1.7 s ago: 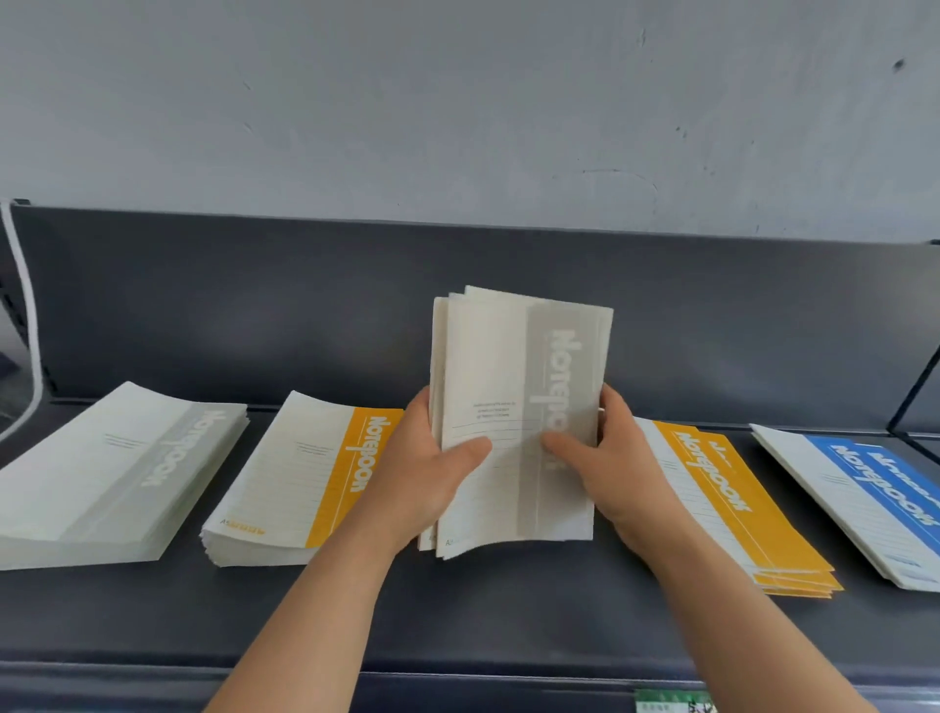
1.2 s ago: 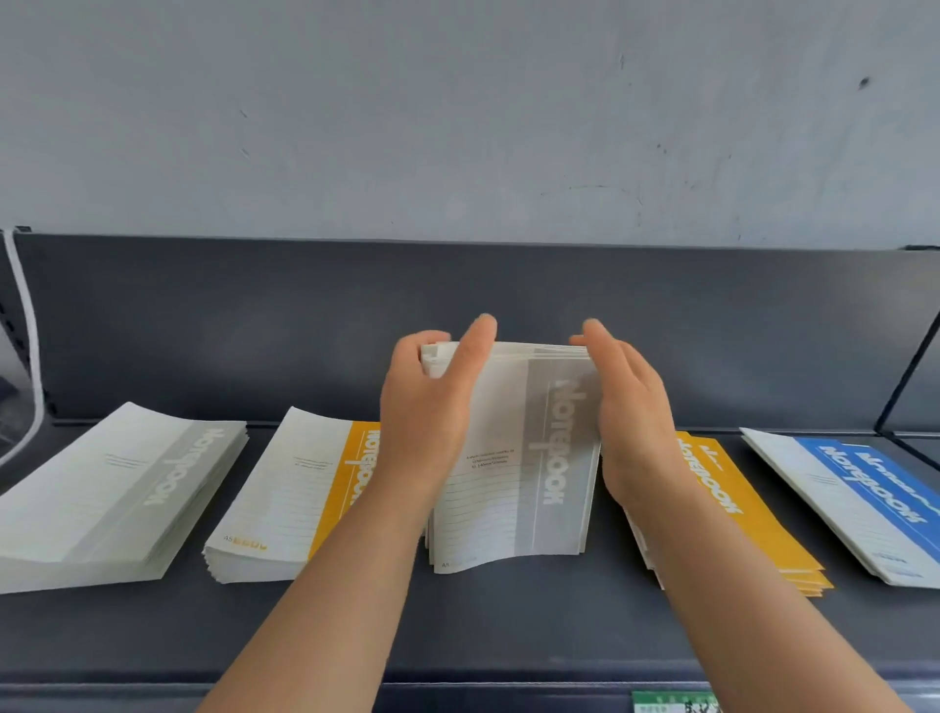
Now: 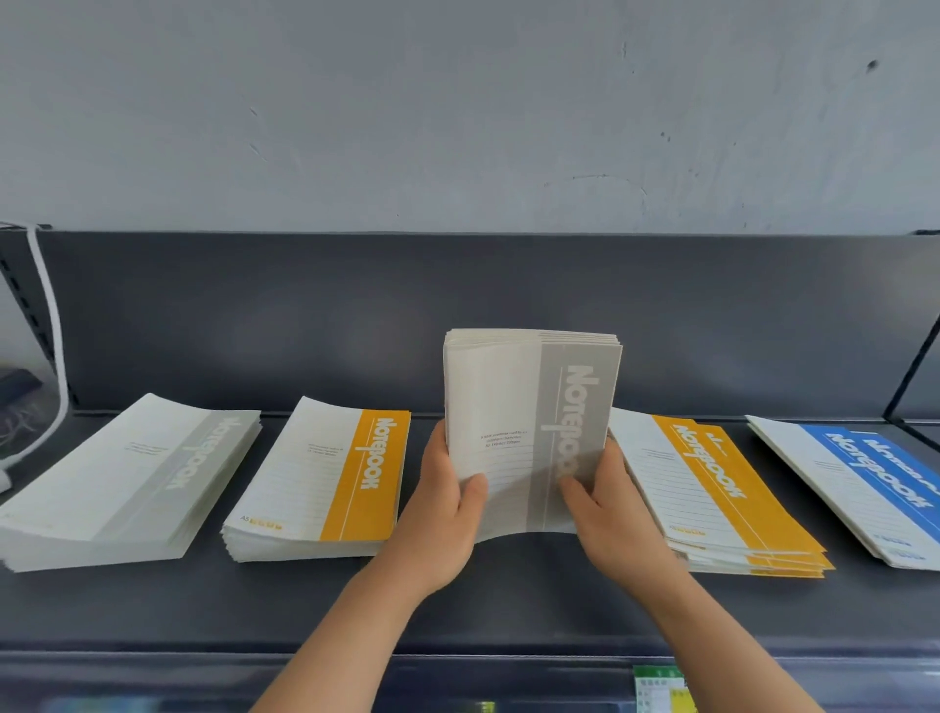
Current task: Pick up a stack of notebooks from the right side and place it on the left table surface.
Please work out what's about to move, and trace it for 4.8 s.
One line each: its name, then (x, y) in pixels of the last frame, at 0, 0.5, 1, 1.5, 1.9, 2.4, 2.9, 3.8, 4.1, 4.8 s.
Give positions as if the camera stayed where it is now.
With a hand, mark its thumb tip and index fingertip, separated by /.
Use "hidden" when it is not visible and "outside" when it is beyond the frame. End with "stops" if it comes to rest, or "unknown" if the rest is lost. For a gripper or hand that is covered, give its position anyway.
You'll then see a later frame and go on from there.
small gray-striped notebook stack: (529, 434) (518, 455) (518, 478) (510, 477) stops
small yellow-striped notebook stack: (709, 491) (709, 491) (709, 491) (709, 491) (709, 491) (713, 486) (722, 480) (815, 439) (816, 435) (788, 427)
left hand: (486, 463)/(472, 413) (475, 452)/(467, 446) (476, 463)/(462, 484) (479, 429)/(445, 409) (588, 423)/(561, 402) (681, 466)/(652, 482) (692, 461)/(677, 459) (734, 319)/(736, 324) (737, 374)/(709, 356) (758, 435)/(698, 385)
right hand: (562, 465)/(569, 428) (558, 465)/(555, 466) (560, 483)/(567, 483) (566, 449)/(559, 438) (692, 442)/(702, 408) (733, 479)/(741, 464) (739, 479)/(752, 446) (828, 320)/(803, 338) (817, 379)/(803, 376) (790, 441)/(792, 409)

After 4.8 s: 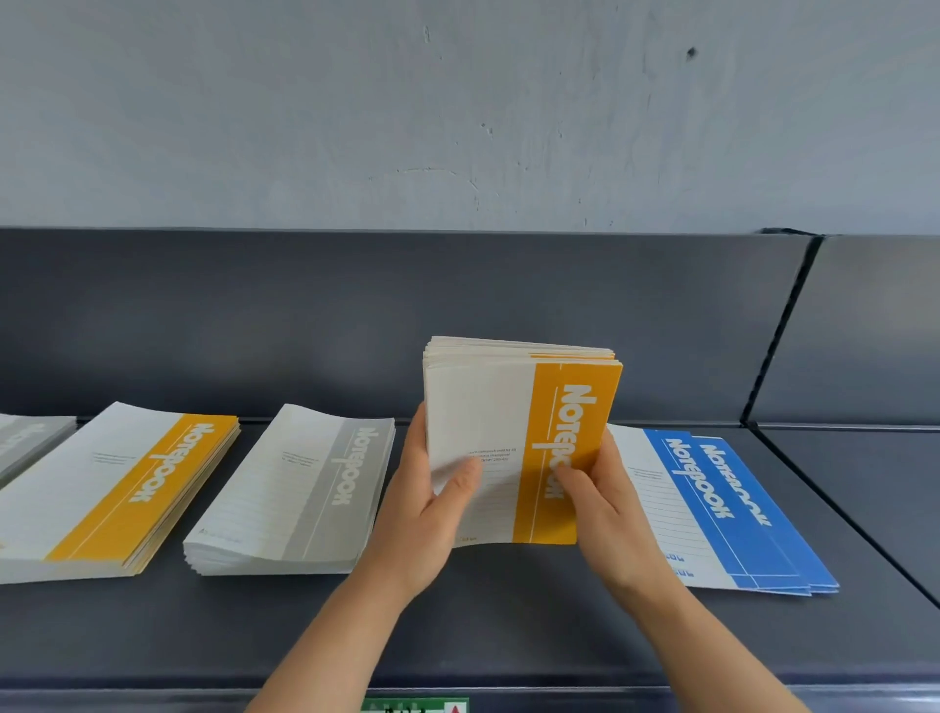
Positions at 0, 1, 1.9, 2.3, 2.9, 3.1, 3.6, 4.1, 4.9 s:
small yellow-striped notebook stack: (517, 442) (506, 451) (504, 488) stops
blue-striped notebook stack: (707, 507) (707, 507) (707, 507) (707, 507) (707, 507) (707, 507) (696, 509) (751, 433) (756, 439)
left hand: (492, 450)/(458, 396) (451, 473)/(460, 454) (447, 492)/(448, 495) (458, 457)/(441, 430) (633, 467)/(610, 444) (653, 488)/(619, 468) (653, 475)/(653, 475) (724, 447)/(709, 397) (720, 426)/(699, 394)
right hand: (551, 454)/(553, 420) (549, 472)/(551, 457) (556, 500)/(554, 494) (561, 471)/(561, 468) (723, 489)/(742, 506) (733, 488)/(756, 493) (750, 500)/(750, 478) (791, 453)/(793, 417) (803, 438)/(801, 422)

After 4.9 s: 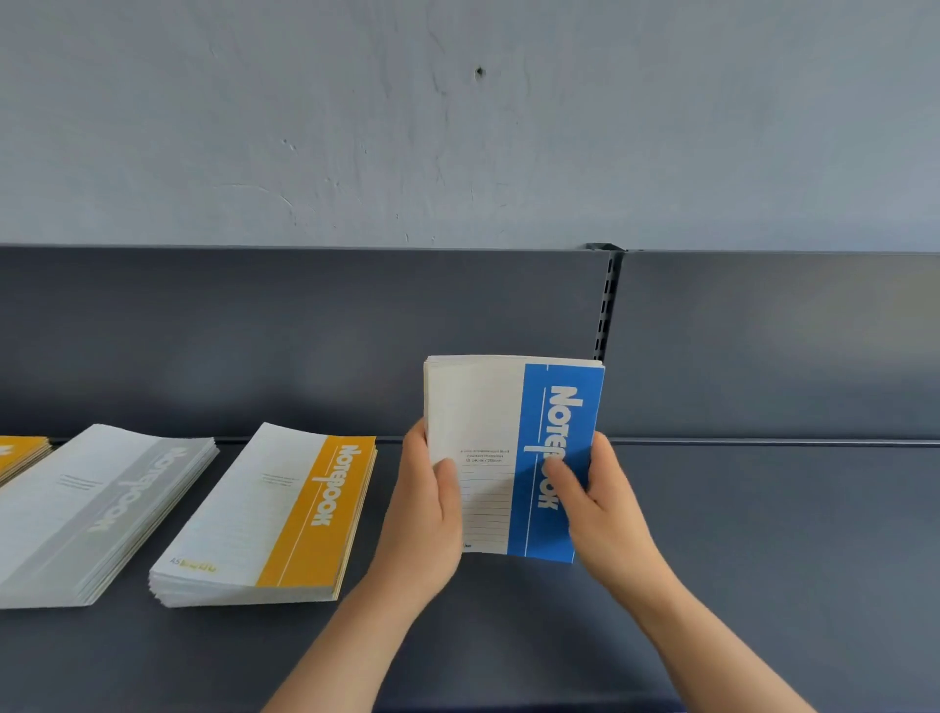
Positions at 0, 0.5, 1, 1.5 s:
blue-striped notebook stack: (508, 457) (506, 457) (512, 470) (512, 512)
left hand: (456, 446)/(449, 412) (444, 480)/(436, 442) (455, 478)/(450, 450) (455, 501)/(449, 500)
right hand: (549, 457)/(545, 440) (547, 496)/(542, 476) (558, 492)/(554, 475) (551, 517)/(560, 526)

